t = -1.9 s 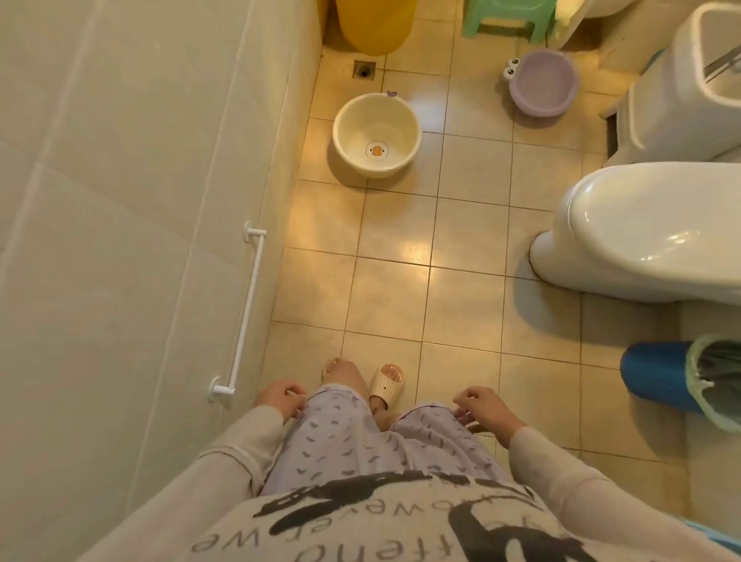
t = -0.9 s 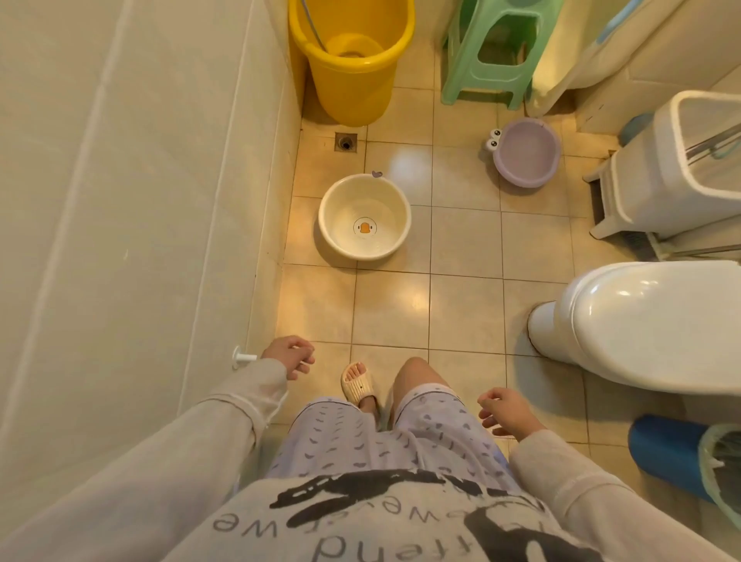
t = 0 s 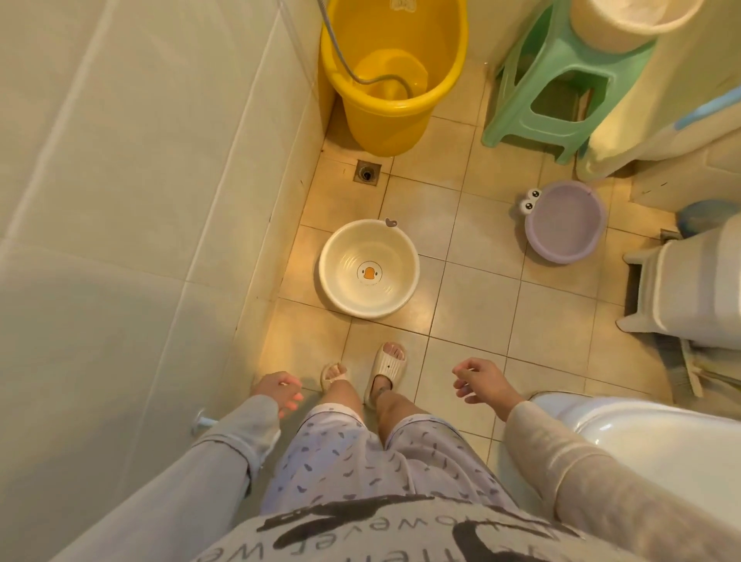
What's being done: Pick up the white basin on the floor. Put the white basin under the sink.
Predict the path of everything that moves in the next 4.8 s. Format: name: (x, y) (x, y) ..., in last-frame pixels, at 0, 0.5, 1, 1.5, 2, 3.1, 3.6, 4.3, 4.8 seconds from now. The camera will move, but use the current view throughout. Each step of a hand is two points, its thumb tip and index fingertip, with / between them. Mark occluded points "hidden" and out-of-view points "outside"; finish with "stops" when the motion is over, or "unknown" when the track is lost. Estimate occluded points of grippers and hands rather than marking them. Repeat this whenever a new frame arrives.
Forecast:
white basin with duck print: (369, 269) (369, 269) (369, 269) (374, 273) (392, 281) (451, 341) (454, 523) outside outside
left hand: (294, 390)/(299, 391) (307, 315)/(313, 314) (334, 289)/(324, 293) (333, 288)/(328, 290) (323, 307)/(323, 306) (374, 285)/(376, 282) (444, 411)/(446, 412) outside outside
right hand: (458, 369)/(454, 375) (443, 328)/(440, 332) (405, 299)/(420, 300) (405, 304)/(413, 297) (444, 328)/(450, 317) (450, 433)/(467, 429) outside outside outside

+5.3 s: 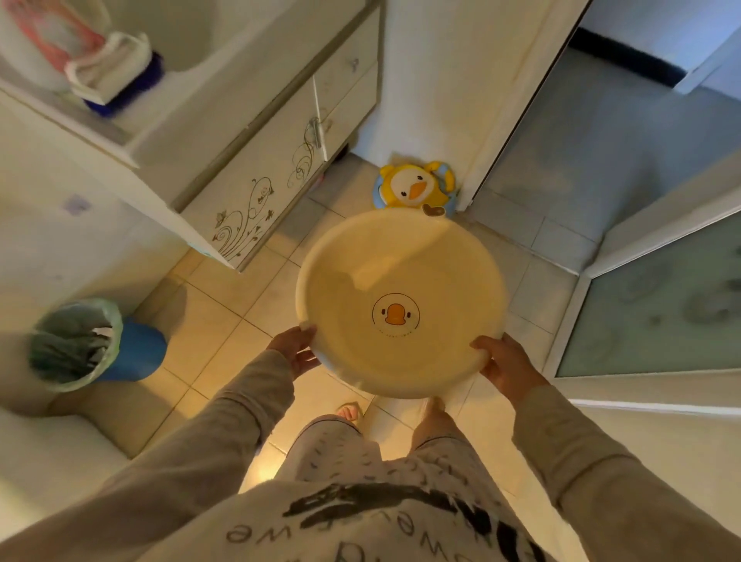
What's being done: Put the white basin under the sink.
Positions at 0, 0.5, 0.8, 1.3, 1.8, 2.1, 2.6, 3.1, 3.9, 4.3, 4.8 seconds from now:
white basin with duck print: (402, 302) (443, 227) (435, 205) (405, 193) (381, 210) (366, 236) (327, 242) (301, 223) (297, 234) stops
left hand: (319, 330)/(317, 331) (385, 289)/(379, 293) (393, 273)/(386, 281) (371, 258)/(367, 268) (361, 271)/(362, 269) (351, 285)/(353, 282) (318, 279)/(319, 278) (292, 257)/(294, 255) (397, 313)/(398, 308) (358, 293)/(361, 288) (451, 344)/(452, 341)
right hand: (469, 344)/(474, 327) (507, 237)/(503, 226) (495, 203)/(485, 197) (463, 186)/(452, 180) (431, 200)/(423, 198) (412, 227)/(407, 225) (357, 231)/(355, 226) (332, 211)/(328, 207) (432, 239)/(428, 243) (443, 208)/(440, 214) (414, 180)/(410, 186)

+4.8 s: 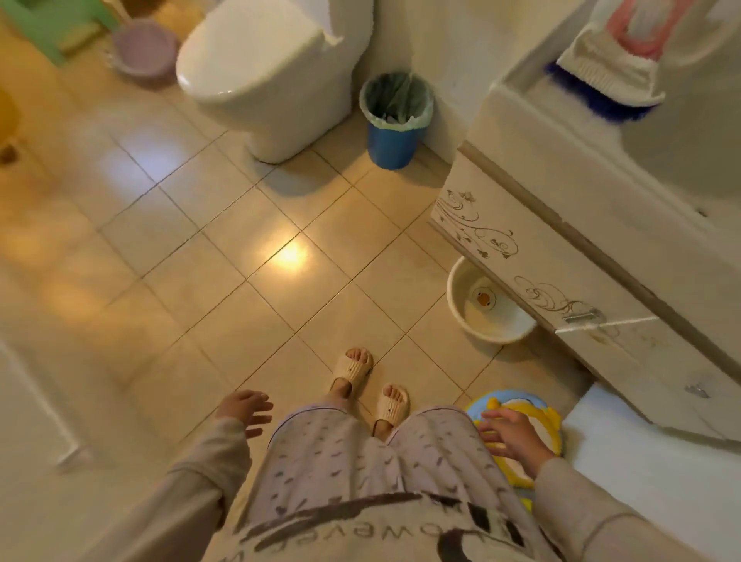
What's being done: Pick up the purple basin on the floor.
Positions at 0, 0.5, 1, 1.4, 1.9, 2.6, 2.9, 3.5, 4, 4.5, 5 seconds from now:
left hand: (263, 397)/(268, 400) (243, 512)/(252, 507) (166, 444)/(178, 441) (70, 332)/(84, 327) (42, 269)/(55, 268) outside outside outside outside outside (70, 17)/(74, 20)
right hand: (485, 423)/(480, 416) (395, 351)/(389, 348) (323, 315)/(320, 315) (291, 276)/(294, 278) (174, 162)/(177, 169) (106, 84)/(113, 94) (91, 57)/(94, 64) outside outside outside (125, 31)/(127, 33)

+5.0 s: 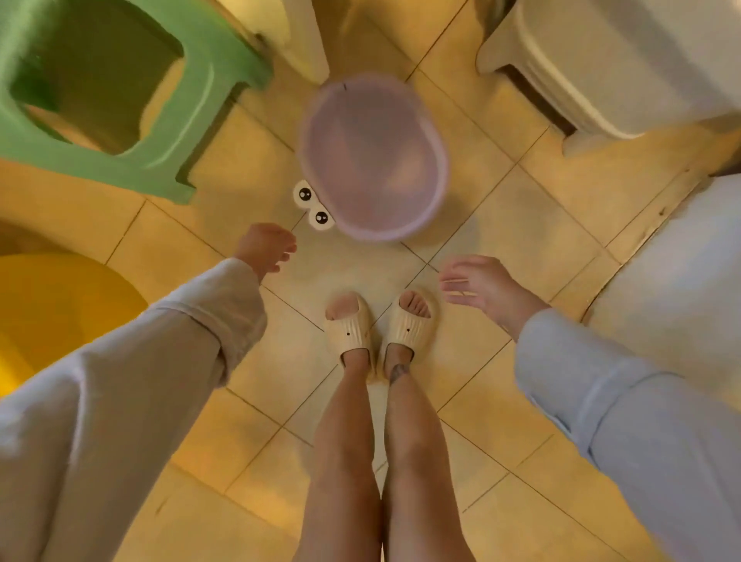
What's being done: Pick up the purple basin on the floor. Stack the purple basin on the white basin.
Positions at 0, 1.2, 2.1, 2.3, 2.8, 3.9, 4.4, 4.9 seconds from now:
purple basin with cartoon eyes: (374, 159) (419, 328) outside outside outside outside outside outside
left hand: (291, 238)/(298, 239) (215, 351)/(234, 343) unknown
right hand: (451, 269)/(446, 265) (563, 363)/(580, 340) outside outside outside outside outside outside

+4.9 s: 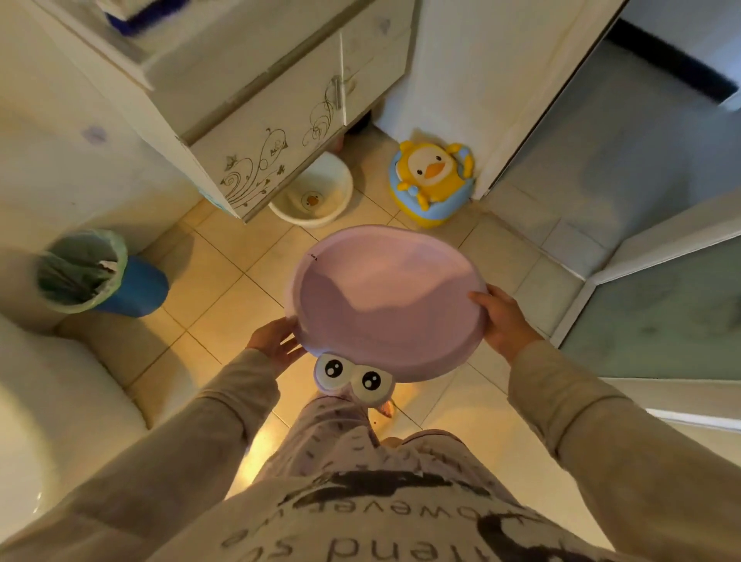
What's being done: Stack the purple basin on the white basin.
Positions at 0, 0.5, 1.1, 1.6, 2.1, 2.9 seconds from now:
purple basin with cartoon eyes: (388, 304) (405, 209) (387, 161) (392, 149) (378, 175) (322, 186)
left hand: (300, 325)/(304, 322) (335, 225)/(332, 227) (342, 200)/(334, 205) (372, 191)/(367, 195) (365, 208)/(358, 222) (312, 213)/(309, 220)
right hand: (467, 296)/(467, 286) (476, 198)/(478, 197) (438, 126)/(433, 125) (433, 113)/(424, 116) (421, 144)/(416, 147) (350, 167)/(350, 157)

